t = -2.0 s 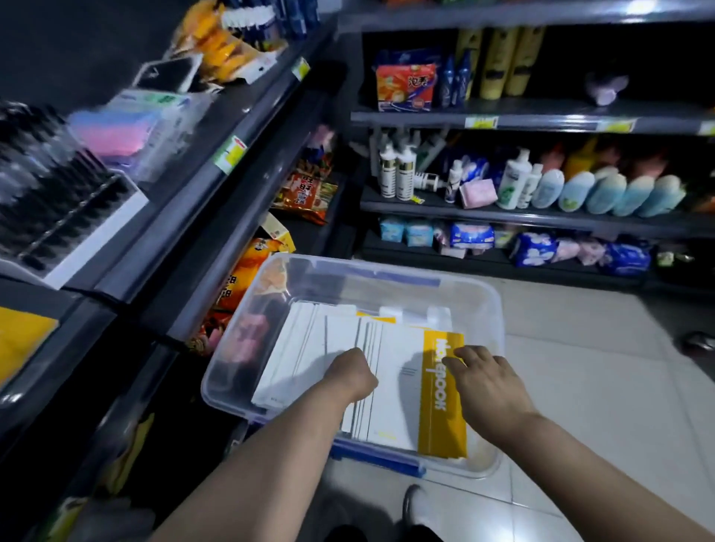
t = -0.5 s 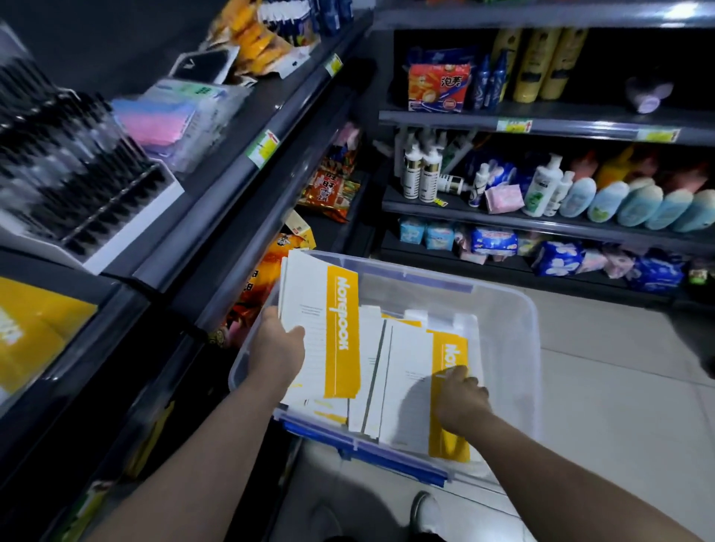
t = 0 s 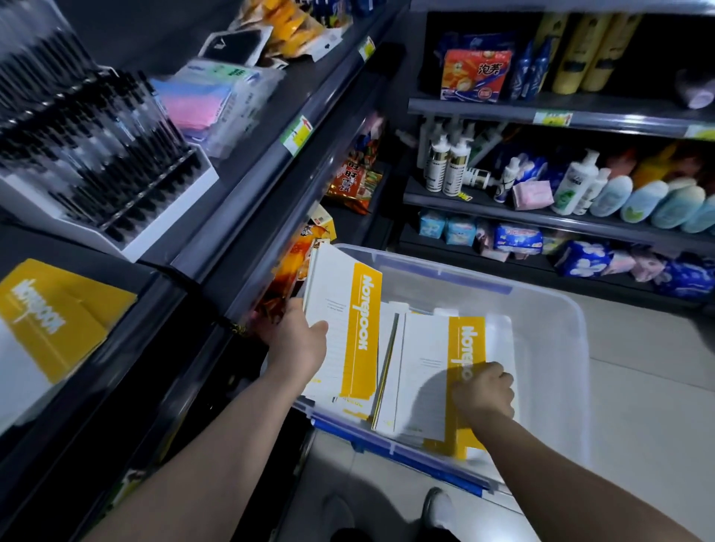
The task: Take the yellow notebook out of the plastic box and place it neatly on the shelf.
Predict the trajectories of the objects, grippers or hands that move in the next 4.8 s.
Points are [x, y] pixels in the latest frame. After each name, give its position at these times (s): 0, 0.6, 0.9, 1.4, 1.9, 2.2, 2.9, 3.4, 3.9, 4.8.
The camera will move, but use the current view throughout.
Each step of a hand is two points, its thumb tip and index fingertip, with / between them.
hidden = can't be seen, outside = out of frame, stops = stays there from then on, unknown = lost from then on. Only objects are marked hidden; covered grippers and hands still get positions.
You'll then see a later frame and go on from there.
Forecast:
bunch of yellow notebooks: [344, 324] [304, 300] [95, 339] outside outside outside outside outside stops
yellow notebook: [441, 380] [411, 309] [292, 303] [77, 324] [47, 318] [55, 315] [43, 323] [48, 332] stops
left hand: [318, 318]/[313, 305] [271, 308]/[261, 287] [9, 385]/outside outside outside outside outside [245, 305]/[259, 275] [374, 349]/[373, 340] [401, 363]/[388, 346]
right hand: [464, 384]/[486, 376] [451, 309]/[452, 291] [318, 296]/[313, 265] [36, 321]/[41, 291] outside outside outside [423, 331]/[406, 301] [497, 378]/[485, 357] [491, 415]/[468, 381]

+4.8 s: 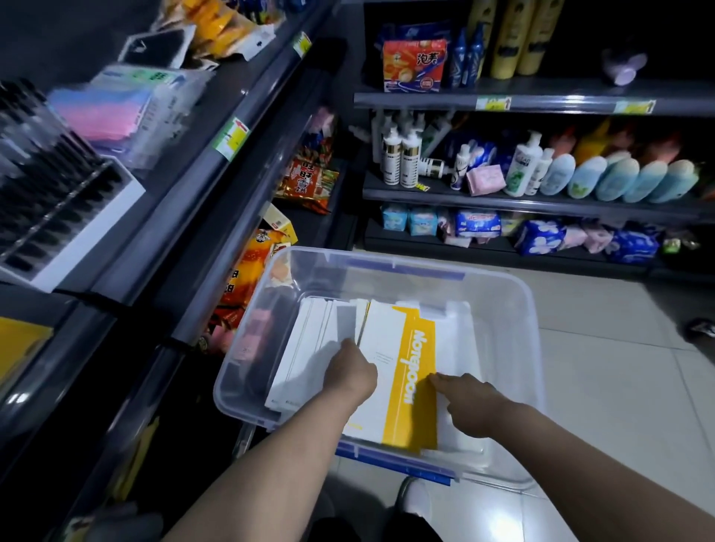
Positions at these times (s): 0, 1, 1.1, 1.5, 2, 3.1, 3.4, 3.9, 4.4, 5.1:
bunch of yellow notebooks: [397, 374] [244, 292] [244, 287] [243, 282] [163, 332] outside outside outside outside outside
bunch of yellow notebooks: hidden [349, 357] [357, 360] [386, 343] [351, 297] outside outside outside outside outside
left hand: [363, 363]/[350, 346] [215, 290]/[211, 276] [216, 284]/[212, 270] [212, 278]/[207, 262] [88, 338]/[26, 289] unknown
right hand: [455, 403]/[432, 371] [357, 356]/[377, 356] [365, 357]/[381, 356] [384, 331]/[395, 314] [384, 309]/[378, 256] outside outside outside outside [386, 375]/[367, 346]

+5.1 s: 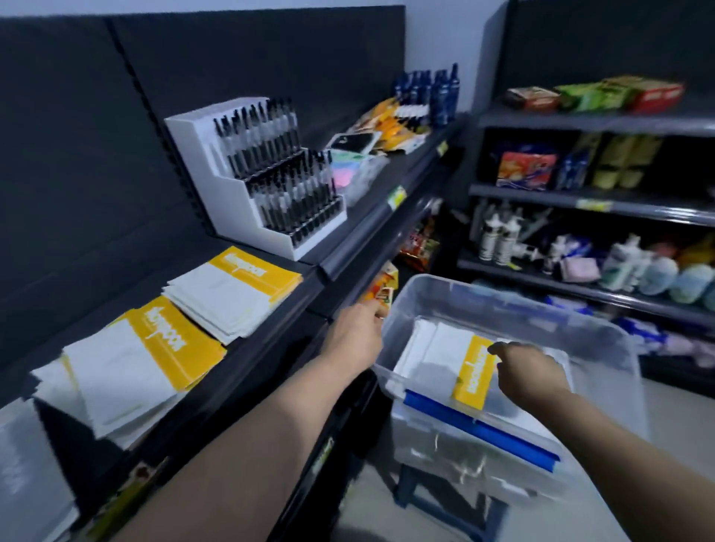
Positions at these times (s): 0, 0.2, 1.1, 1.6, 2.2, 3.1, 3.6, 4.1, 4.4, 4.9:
bunch of yellow notebooks: [458, 367] [458, 367] [458, 367] [477, 376] [410, 287] [412, 272] [406, 285] [261, 308] [111, 341] [39, 335]
bunch of yellow notebooks: hidden hidden hidden hidden [430, 381] [437, 382] [493, 324] [359, 306] [284, 297] [228, 285]
left hand: [373, 321]/[388, 315] [409, 323]/[416, 319] [421, 366]/[409, 354] [459, 375]/[432, 363] [390, 283]/[386, 281] [395, 268]/[391, 263] [376, 274]/[366, 262] [210, 305]/[183, 289] [31, 349]/outside outside
right hand: [505, 360]/[488, 341] [540, 375]/[523, 359] [504, 388]/[507, 392] [499, 391]/[501, 386] [465, 372]/[468, 371] [460, 357]/[464, 363] [538, 311]/[535, 279] [407, 281]/[389, 249] [317, 270]/[301, 243] [233, 250]/[234, 250]

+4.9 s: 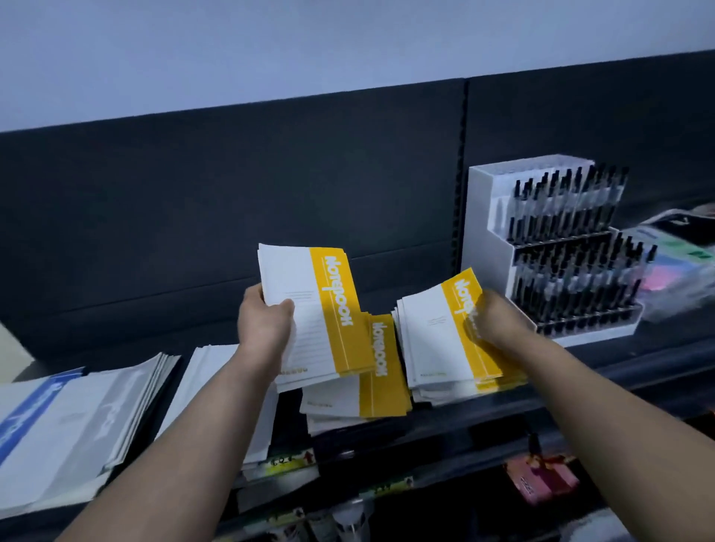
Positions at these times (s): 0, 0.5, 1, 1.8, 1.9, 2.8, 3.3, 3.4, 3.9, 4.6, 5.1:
bunch of yellow notebooks: [315, 315] [361, 358] [359, 371] [371, 388] stops
bunch of yellow notebooks: [449, 332] [450, 342] [456, 341] stops
yellow notebook: hidden hidden hidden outside outside outside outside outside [632, 504] [292, 384] [350, 338]
left hand: [284, 302]/[276, 286] [327, 340]/[315, 312] [341, 343]/[346, 313] [657, 536]/[678, 523] outside outside outside outside [606, 525]/[603, 521] [231, 416]/[233, 409] [292, 353]/[300, 346]
right hand: [473, 312]/[474, 311] [423, 336]/[418, 332] [431, 353]/[421, 341] outside outside outside outside outside outside [431, 460]/[415, 439] [429, 391]/[415, 372]

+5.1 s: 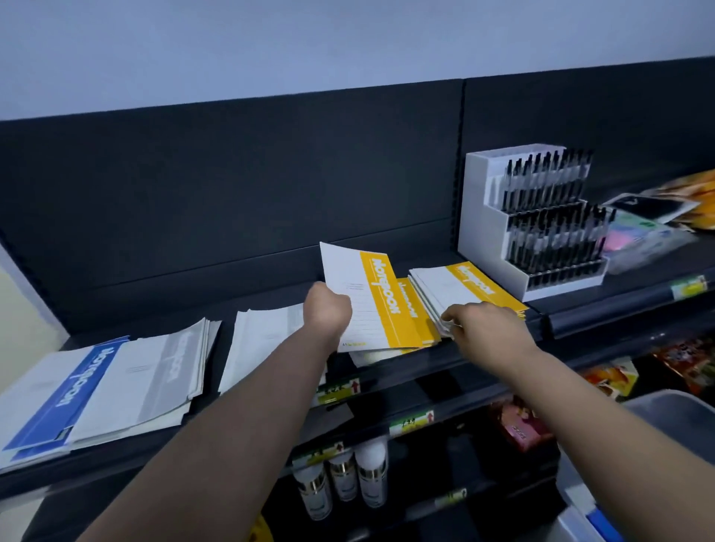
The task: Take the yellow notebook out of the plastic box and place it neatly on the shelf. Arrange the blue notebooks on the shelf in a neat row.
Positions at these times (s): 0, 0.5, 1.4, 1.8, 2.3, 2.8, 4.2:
yellow notebook: [372, 300] [387, 303] [374, 307] stops
blue notebook: [58, 393] [58, 393] [58, 393] [58, 393] [32, 398] [36, 398] [92, 342]
left hand: [337, 301]/[341, 297] [363, 308]/[338, 294] [151, 370]/[143, 360] outside outside outside [70, 358]/[71, 368]
right hand: [456, 318]/[442, 308] [434, 289]/[418, 285] [268, 329]/[250, 330] [128, 373]/[115, 374] [48, 414]/[78, 411] [78, 378]/[84, 376] [142, 344]/[155, 323]

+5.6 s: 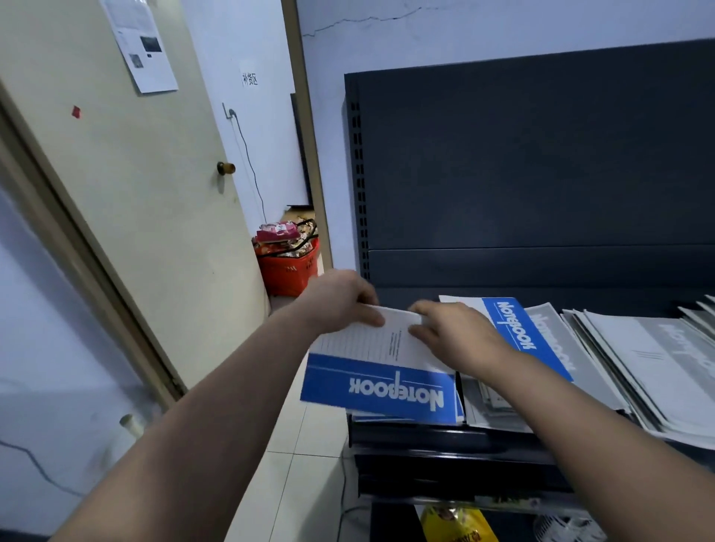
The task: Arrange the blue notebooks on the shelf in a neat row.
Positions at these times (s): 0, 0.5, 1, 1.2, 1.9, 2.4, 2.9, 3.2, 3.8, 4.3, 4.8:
blue notebook: [508, 330] [508, 330] [508, 330] [508, 330] [499, 341] [457, 300] [431, 224] hidden hidden hidden hidden
blue notebook: [380, 367] [429, 310] [604, 295] outside [566, 311] [516, 305] [440, 295] [453, 292] [440, 287] [468, 309] [461, 297]
gray notebook: hidden [369, 356] [470, 297] [567, 322] [672, 372] stops
blue notebook: hidden hidden [434, 379] [434, 379] [434, 379] [434, 379] [434, 379] [394, 372] [368, 302] hidden hidden
blue notebook: hidden hidden hidden hidden hidden hidden hidden hidden [403, 387] [403, 375] [367, 327]
left hand: [385, 313]/[378, 311] [345, 343]/[328, 345] [441, 305]/[450, 305] [563, 317]/[559, 312] [483, 347]/[452, 342] [431, 301]/[433, 300] [407, 287]/[398, 288] [361, 335]/[343, 347] [346, 298]/[343, 297] [381, 356]/[356, 357] [330, 325]/[325, 324]
right hand: [412, 320]/[407, 306] [484, 312]/[477, 310] [690, 331]/[670, 315] outside [625, 334]/[610, 321] [569, 335]/[550, 319] [479, 316]/[472, 297] [490, 313]/[493, 298] [480, 310]/[468, 298] [505, 324]/[503, 307] [492, 325]/[487, 318]

